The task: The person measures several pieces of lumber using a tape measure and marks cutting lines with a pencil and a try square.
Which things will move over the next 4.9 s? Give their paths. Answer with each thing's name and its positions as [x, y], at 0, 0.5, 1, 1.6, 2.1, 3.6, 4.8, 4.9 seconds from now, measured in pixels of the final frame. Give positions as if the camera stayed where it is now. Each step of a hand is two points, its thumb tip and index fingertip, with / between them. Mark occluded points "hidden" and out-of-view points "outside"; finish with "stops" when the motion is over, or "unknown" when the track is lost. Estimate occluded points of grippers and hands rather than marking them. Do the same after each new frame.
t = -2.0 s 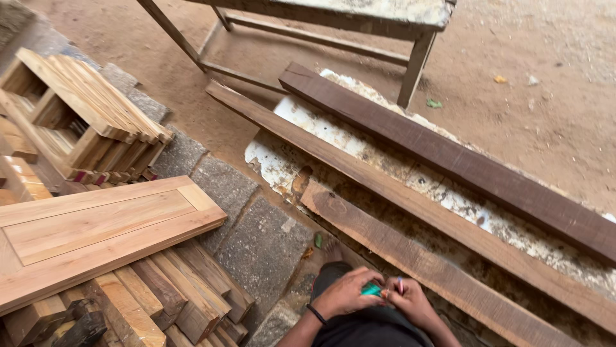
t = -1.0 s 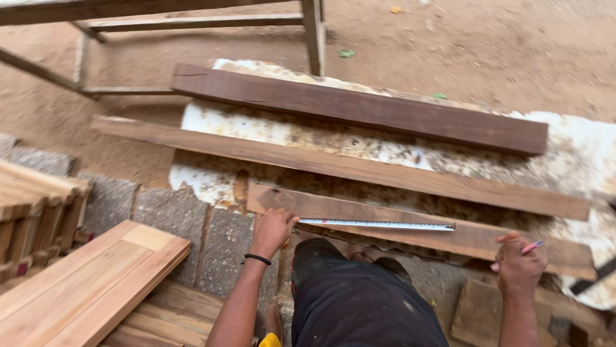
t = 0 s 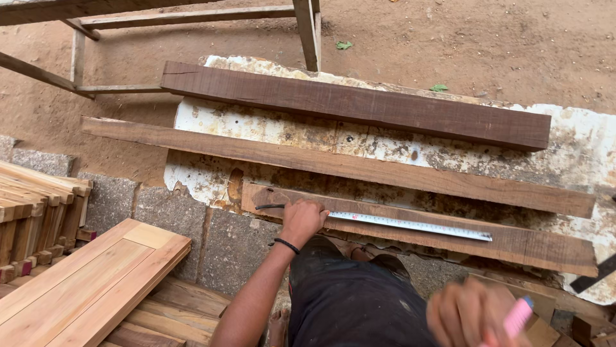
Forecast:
green tape measure: [325, 213] [325, 211] [326, 212] [325, 210] [325, 211] [346, 208] [312, 205] [291, 201]
pink pen: [515, 320] hidden hidden hidden [439, 269] [431, 255] [442, 257] [443, 255]
left hand: [326, 211]/[319, 213] [327, 209]/[320, 210] [327, 212]/[318, 214] [326, 210]/[318, 210] [328, 209]/[319, 210] [346, 207]/[336, 206] [324, 207]/[308, 202] [302, 203]/[287, 200]
right hand: [518, 328]/[497, 339] outside outside outside [434, 238]/[433, 225] [428, 244]/[446, 227] [443, 244]/[454, 248] [442, 245]/[453, 249]

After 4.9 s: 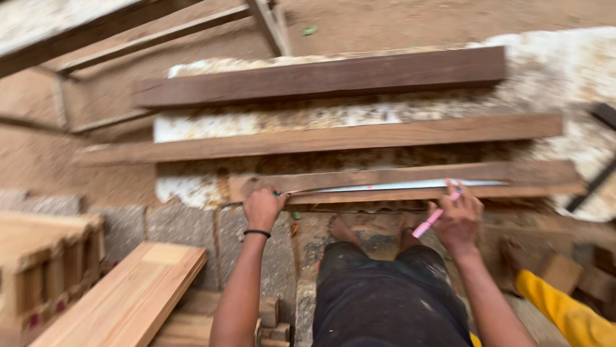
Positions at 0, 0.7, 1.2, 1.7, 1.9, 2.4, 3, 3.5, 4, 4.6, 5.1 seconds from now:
green tape measure: [277, 195] [276, 190] [279, 190] [280, 188] [280, 188] [281, 188] [279, 192] [281, 190] [281, 192] [280, 191] [260, 219]
pink pen: [435, 215] [429, 219] [429, 221] [426, 221] [425, 220] [429, 218] [430, 219] [433, 217] [436, 217] [377, 210] [456, 250]
left hand: [289, 195]/[275, 195] [279, 190]/[270, 192] [279, 189]/[270, 190] [279, 189]/[270, 188] [281, 189]/[271, 189] [281, 188]/[271, 188] [280, 191]/[270, 193] [280, 190]/[271, 192] [279, 192]/[271, 192] [280, 192]/[272, 193] [272, 222]/[267, 220]
right hand: [431, 205]/[443, 206] [425, 210]/[436, 211] [426, 213]/[434, 213] [423, 213]/[433, 210] [423, 213]/[432, 209] [424, 211]/[434, 207] [429, 208]/[437, 203] [427, 209]/[437, 206] [428, 209]/[438, 204] [346, 198]/[340, 204] [441, 221]/[431, 205]

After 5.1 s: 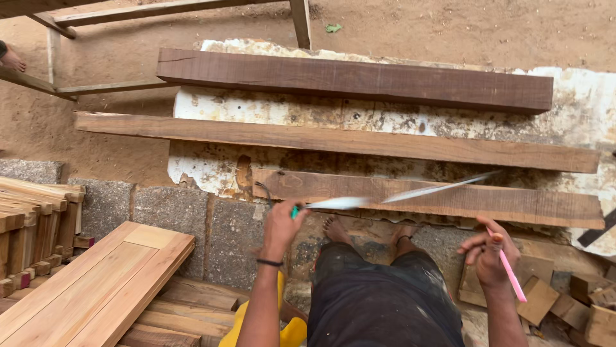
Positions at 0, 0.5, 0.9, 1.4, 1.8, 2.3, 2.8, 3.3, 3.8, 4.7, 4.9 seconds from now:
green tape measure: [295, 210] [306, 205] hidden hidden hidden hidden [614, 128] [451, 193] [326, 243] [376, 188] [387, 175]
pink pen: [508, 268] [463, 237] [454, 196] [450, 204] [524, 276] outside outside outside [473, 152] [555, 191] [571, 194]
short brown plank: [425, 198] [425, 198] [425, 198] [441, 198] [455, 228] outside outside outside stops
long light-brown plank: [337, 141] [337, 141] [337, 141] [337, 141] [337, 141] [337, 141] [337, 141] [337, 141] [358, 152] [376, 162] [383, 167]
left hand: [308, 215]/[302, 212] [323, 209]/[310, 189] [310, 199]/[297, 152] [313, 198]/[315, 166] [403, 178]/[423, 150] outside [612, 140]/outside [457, 255]/[442, 254] [344, 242]/[325, 236] [374, 171]/[361, 149] [407, 173]/[374, 155]
right hand: [498, 237]/[481, 219] [449, 214]/[449, 200] [436, 207]/[449, 159] [439, 216]/[446, 175] [513, 254]/[533, 232] [615, 278]/outside outside outside [457, 161]/[461, 115] [534, 201]/[530, 163] [559, 201]/[553, 162]

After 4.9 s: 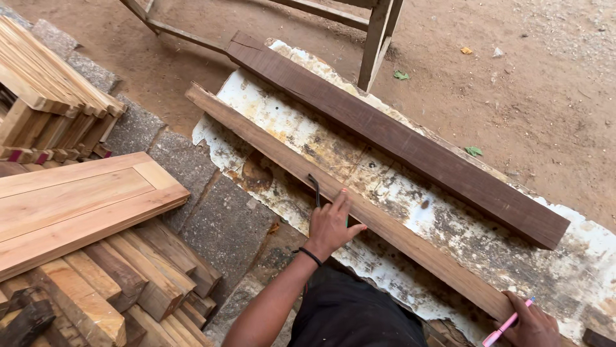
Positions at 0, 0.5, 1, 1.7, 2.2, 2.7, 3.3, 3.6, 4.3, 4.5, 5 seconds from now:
green tape measure: [346, 222] [351, 295] [367, 270] [382, 244] [388, 252] stops
pink pen: [506, 324] [413, 293] [389, 278] outside outside [571, 319] [473, 276] [370, 246] [291, 205] [286, 209] [226, 171]
long light-brown plank: [364, 210] [304, 153] stops
black metal try square: outside outside outside outside [615, 326] outside [422, 233] [327, 167] [264, 171] [265, 158] [250, 125]
left hand: [364, 229]/[346, 198] [349, 291]/[343, 240] [351, 275]/[355, 258] [390, 253]/[388, 235] [366, 291]/[358, 282] [371, 293]/[365, 291] [394, 252]/[407, 212] [324, 175]/[327, 181] [239, 139]/[229, 137] [202, 74]/[202, 64] [228, 87]/[236, 77]
right hand: [493, 324]/[506, 286] [389, 279]/[390, 264] [384, 254]/[390, 248] outside [601, 327]/[613, 319] [593, 304]/[615, 302] [463, 242]/[488, 249] [361, 216]/[360, 225] [279, 188]/[285, 184] [276, 188]/[276, 198] [236, 147]/[225, 153]

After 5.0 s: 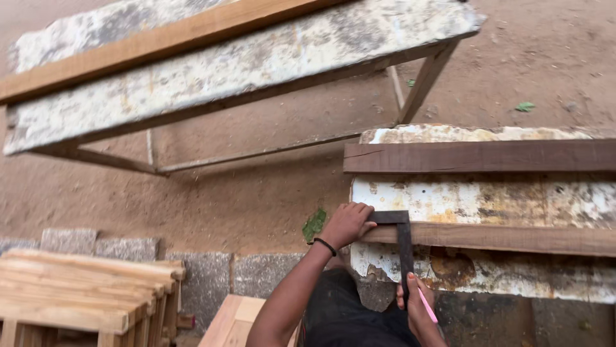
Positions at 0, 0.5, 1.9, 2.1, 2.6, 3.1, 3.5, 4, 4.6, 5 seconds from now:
pink pen: [425, 304] [414, 297] [404, 299] [414, 305] [473, 272] [426, 249] [426, 255] [455, 300] [435, 265] [433, 254]
black metal try square: [404, 241] [393, 245] [393, 245] [394, 245] [395, 248] [396, 247] [396, 248] stops
left hand: [375, 225]/[371, 210] [380, 244]/[379, 204] [369, 223]/[379, 209] [370, 223]/[378, 209] [370, 224]/[378, 210] [372, 225]/[379, 211] [371, 227]/[380, 212] [366, 224]/[373, 209] [369, 229]/[377, 216] [369, 223]/[377, 212]
right hand: [410, 272]/[400, 285] [398, 268]/[388, 280] [393, 274]/[388, 286] [404, 280]/[408, 276] [453, 242]/[437, 239] [411, 233]/[414, 223] [412, 236]/[411, 230] [450, 280]/[446, 270] [429, 254]/[430, 238] [425, 240]/[433, 222]

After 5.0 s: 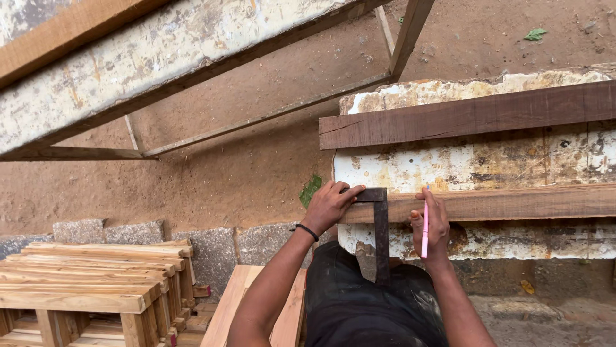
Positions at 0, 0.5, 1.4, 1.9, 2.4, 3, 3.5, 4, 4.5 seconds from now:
pink pen: [424, 227] [418, 223] [425, 233] [418, 234] [416, 233] [477, 247] [449, 206] [511, 149] [586, 145]
black metal try square: [381, 224] [381, 225] [381, 225] [384, 226] [385, 227] [366, 253] [393, 230] [419, 208] [406, 189]
left hand: [356, 199]/[363, 186] [357, 201]/[362, 187] [358, 201]/[362, 187] [360, 202]/[364, 189] [360, 204]/[364, 189] [350, 217]/[332, 221] [450, 262]/[425, 219] [481, 194]/[460, 197] [481, 170]/[453, 162]
right hand: [414, 214]/[424, 191] [409, 207]/[412, 188] [409, 211]/[407, 202] [402, 217]/[406, 206] [400, 217]/[403, 207] [464, 227]/[451, 202] [427, 185]/[409, 191] [507, 131]/[486, 138] [570, 131]/[555, 135]

